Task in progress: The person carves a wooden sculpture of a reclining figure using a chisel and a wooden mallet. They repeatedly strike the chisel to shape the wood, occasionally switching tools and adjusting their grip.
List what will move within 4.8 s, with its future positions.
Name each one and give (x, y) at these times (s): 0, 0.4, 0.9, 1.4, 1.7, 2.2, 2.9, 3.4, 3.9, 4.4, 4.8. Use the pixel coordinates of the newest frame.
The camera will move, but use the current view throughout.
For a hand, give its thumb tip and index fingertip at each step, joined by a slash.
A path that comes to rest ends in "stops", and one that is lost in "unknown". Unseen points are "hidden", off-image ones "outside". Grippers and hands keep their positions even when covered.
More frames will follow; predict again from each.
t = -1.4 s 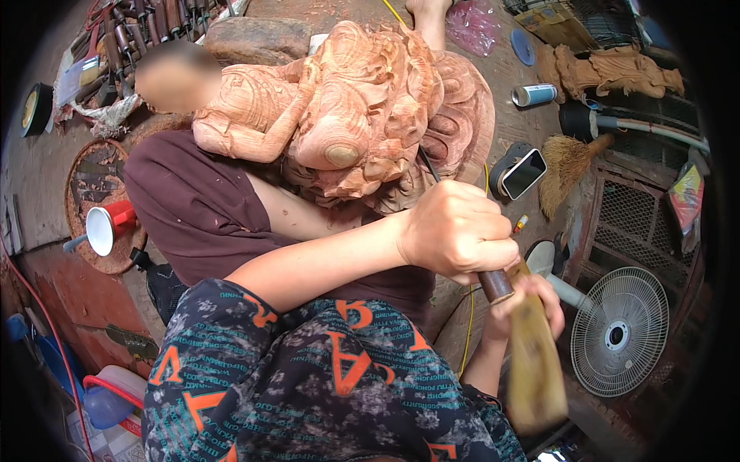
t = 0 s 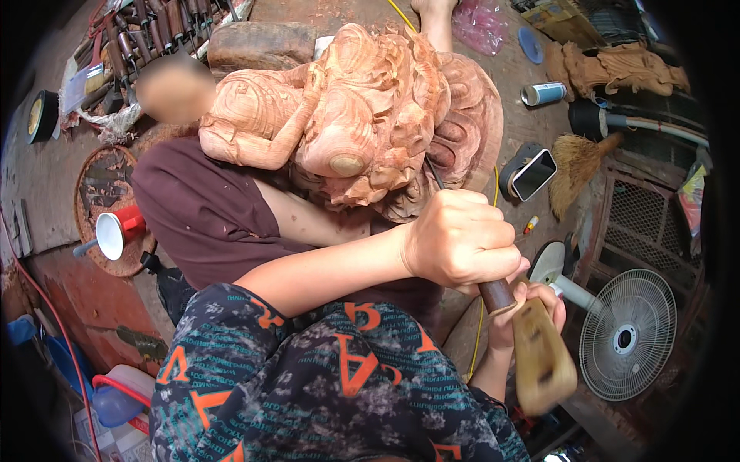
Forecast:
flat wooden mallet with holes: (541, 350) (581, 300) (607, 267) (629, 237) (625, 263) (632, 237) (635, 233) (611, 213) (630, 246) (621, 234) (615, 288)
flat chisel with dark wooden handle: (471, 237) (501, 257) (535, 195) (535, 181) (531, 175) (528, 158) (525, 153) (528, 161) (522, 152) (537, 196) (527, 202)
left hand: (515, 268)/(487, 259) (533, 287)/(548, 270) (572, 233)/(599, 199) (575, 206)/(596, 177) (578, 197)/(595, 168) (569, 176)/(585, 146) (569, 167)/(581, 138) (571, 201)/(593, 172) (566, 171)/(575, 147) (578, 256)/(603, 220) (563, 255)/(575, 227)
right hand: (519, 282)/(533, 289) (518, 287)/(552, 267) (568, 253)/(607, 232) (577, 244)/(607, 231) (590, 243)/(629, 222) (584, 239)/(618, 220) (588, 235)/(623, 212) (573, 243)/(604, 216) (586, 239)/(628, 213) (558, 253)/(591, 231) (566, 264)/(608, 252)

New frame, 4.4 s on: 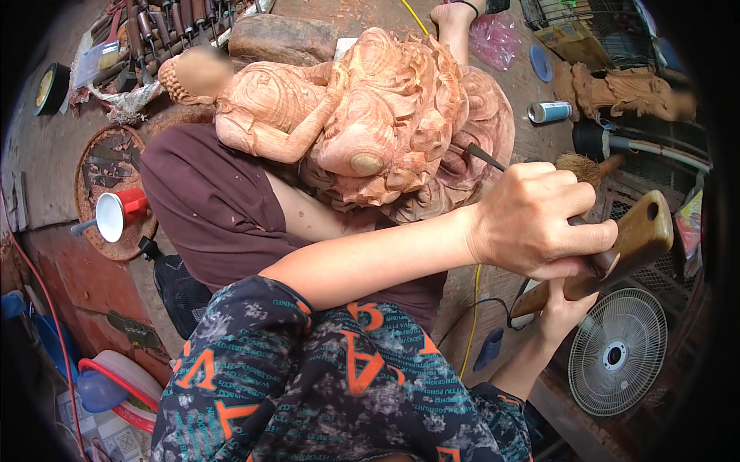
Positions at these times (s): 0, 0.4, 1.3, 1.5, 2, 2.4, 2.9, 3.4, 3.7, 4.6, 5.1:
flat wooden mallet with holes: (619, 251) (611, 301) (606, 286) (613, 321) (601, 259) (615, 267) (619, 260) (617, 253) (614, 251) (565, 240) (488, 212)
flat chisel with dark wooden handle: (543, 208) (534, 213) (524, 207) (528, 204) (516, 206) (546, 193) (540, 190) (535, 183) (534, 182) (537, 226) outside
left hand: (579, 267)/(604, 233) (565, 265)/(578, 238) (557, 261)/(561, 230) (561, 251)/(563, 223) (561, 258)/(564, 228) (592, 247)/(617, 202) (581, 227)/(608, 191) (576, 210)/(596, 182) (571, 211)/(591, 181) (577, 275)/(607, 249) outside
right hand: (558, 266)/(590, 247) (565, 276)/(605, 267) (575, 278)/(609, 272) (575, 271)/(601, 267) (551, 269)/(585, 254) (560, 266)/(599, 248) (574, 265)/(606, 252) (577, 266)/(610, 250) (573, 267)/(608, 249) (509, 273)/(526, 248) (444, 247)/(466, 216)

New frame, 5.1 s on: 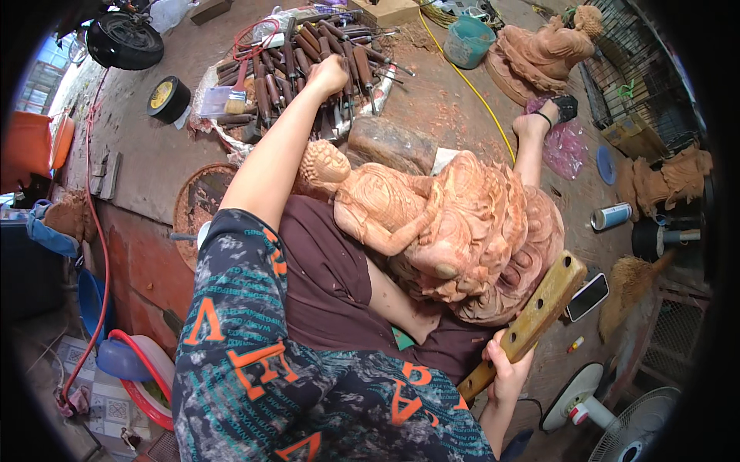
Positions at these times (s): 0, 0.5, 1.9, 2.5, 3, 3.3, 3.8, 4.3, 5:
flat wooden mallet with holes: (534, 318) (540, 319) (583, 320) (608, 404) (603, 365) (625, 367) (611, 398) (608, 402) (609, 407)
narrow gouge with reddish wooden handle: hidden (314, 104) (563, 326) (569, 320) (570, 305) (572, 335) (574, 316) (567, 315) (568, 310)
left hand: (342, 74)/(343, 56) (322, 103)/(320, 101) (576, 368)/(589, 347) (583, 351)/(601, 333) (589, 326)/(605, 312) (593, 376)/(614, 364) (592, 352)/(618, 332) (585, 349)/(606, 335) (585, 339)/(603, 328)
right hand: (492, 343)/(516, 319) (495, 345)/(519, 323) (554, 350)/(560, 334) (581, 374)/(598, 370) (568, 368)/(595, 361) (571, 372)/(602, 357) (580, 372)/(612, 364) (594, 374)/(630, 374) (585, 373)/(607, 370)

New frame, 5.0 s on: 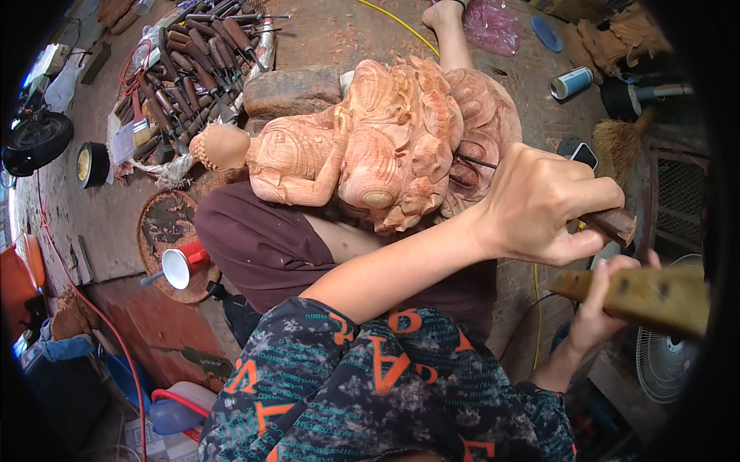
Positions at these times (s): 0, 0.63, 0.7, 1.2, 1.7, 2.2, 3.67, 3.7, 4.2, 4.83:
flat wooden mallet with holes: (642, 296) (637, 255) (636, 263) (628, 292) (558, 259) (557, 263) (636, 275) (638, 267) (559, 232) (515, 217)
narrow gouge with reddish wooden handle: (548, 194) (547, 221) (545, 216) (534, 217) (520, 229) (549, 204) (545, 187) (546, 187) (550, 272) (189, 87)
left hand: (585, 225)/(604, 206) (601, 257)/(589, 235) (601, 248)/(586, 229) (578, 242)/(560, 233) (566, 265)/(551, 257) (606, 219)/(583, 212) (587, 206)/(573, 190) (585, 206)/(572, 189) (572, 276)/(572, 249) (196, 79)/(196, 63)
right hand: (599, 260)/(624, 251) (578, 266)/(607, 238) (582, 264)/(608, 240) (581, 268)/(603, 255) (521, 278)/(541, 254) (529, 273)/(548, 257) (598, 259)/(639, 234) (593, 256)/(633, 232) (538, 271)/(553, 239) (479, 255)/(494, 233)

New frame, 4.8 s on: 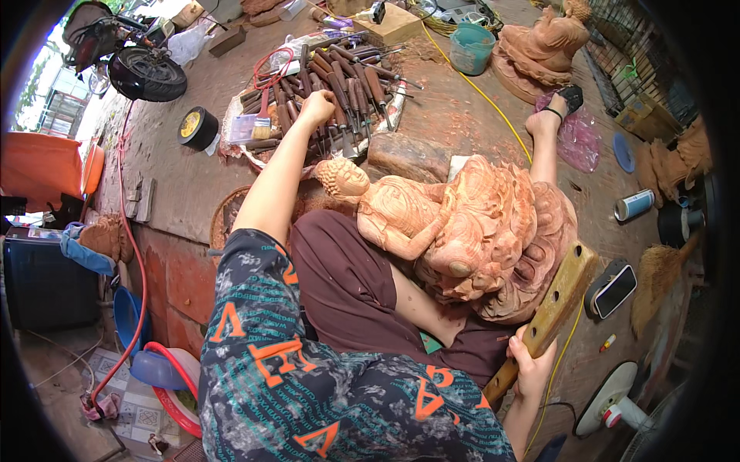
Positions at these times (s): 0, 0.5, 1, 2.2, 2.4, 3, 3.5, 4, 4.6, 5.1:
flat wooden mallet with holes: (552, 314) (552, 311) (552, 315) (643, 311) (655, 325) (659, 322) (647, 309) (624, 282) (680, 300) (633, 280)
gouge with worn brown wooden handle: hidden hidden (333, 95) (574, 273) (580, 275) (574, 262) (585, 266) (580, 257) (578, 261) (568, 242)
left hand: (330, 107)/(333, 92) (323, 102)/(321, 102) (347, 95)/(331, 84) (607, 290)/(585, 291) (611, 294)/(590, 294) (606, 282)/(587, 285) (615, 287)/(598, 288) (602, 281)/(596, 279) (600, 281)/(580, 281) (605, 253)/(582, 269)
right hand: (514, 338)/(531, 324) (514, 338)/(537, 315) (513, 338)/(530, 326) (597, 340)/(627, 307) (612, 335)/(638, 308) (620, 329)/(637, 319) (627, 324)/(647, 313) (631, 323)/(651, 301) (630, 325)/(651, 299) (622, 317)/(648, 291)

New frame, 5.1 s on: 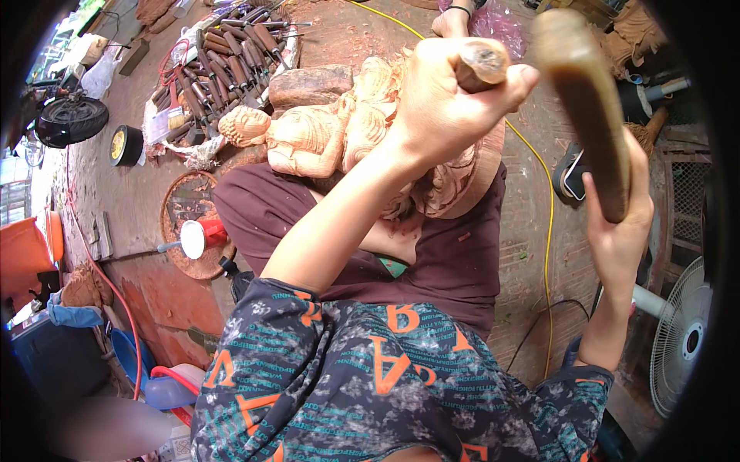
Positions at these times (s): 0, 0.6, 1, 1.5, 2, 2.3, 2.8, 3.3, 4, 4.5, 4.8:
flat wooden mallet with holes: (590, 115) (645, 113) (602, 99) (565, 119) (632, 158) (558, 123) (547, 116) (602, 177) (605, 240) (638, 285) (642, 273)
gouge with worn brown wooden handle: (472, 79) (513, 91) (501, 84) (481, 100) (471, 95) (463, 102) (448, 97) (517, 220) (507, 180) (504, 181) (503, 174)
left hand: (529, 78)/(506, 104) (562, 104)/(541, 112) (553, 97)/(537, 104) (540, 97)/(525, 101) (526, 100)/(510, 112) (513, 107)/(501, 111) (499, 101)/(484, 111) (569, 245)/(548, 237) (573, 184)/(544, 187) (566, 180)/(536, 185) (561, 178)/(533, 178)
right hand: (596, 165)/(614, 122) (604, 159)/(622, 114) (605, 146)/(621, 109) (593, 172)/(606, 121) (597, 183)/(618, 144) (601, 190)/(622, 134) (592, 191)/(605, 137) (568, 224)/(596, 182) (579, 276)/(611, 256) (580, 274)/(614, 256) (577, 275)/(606, 257)

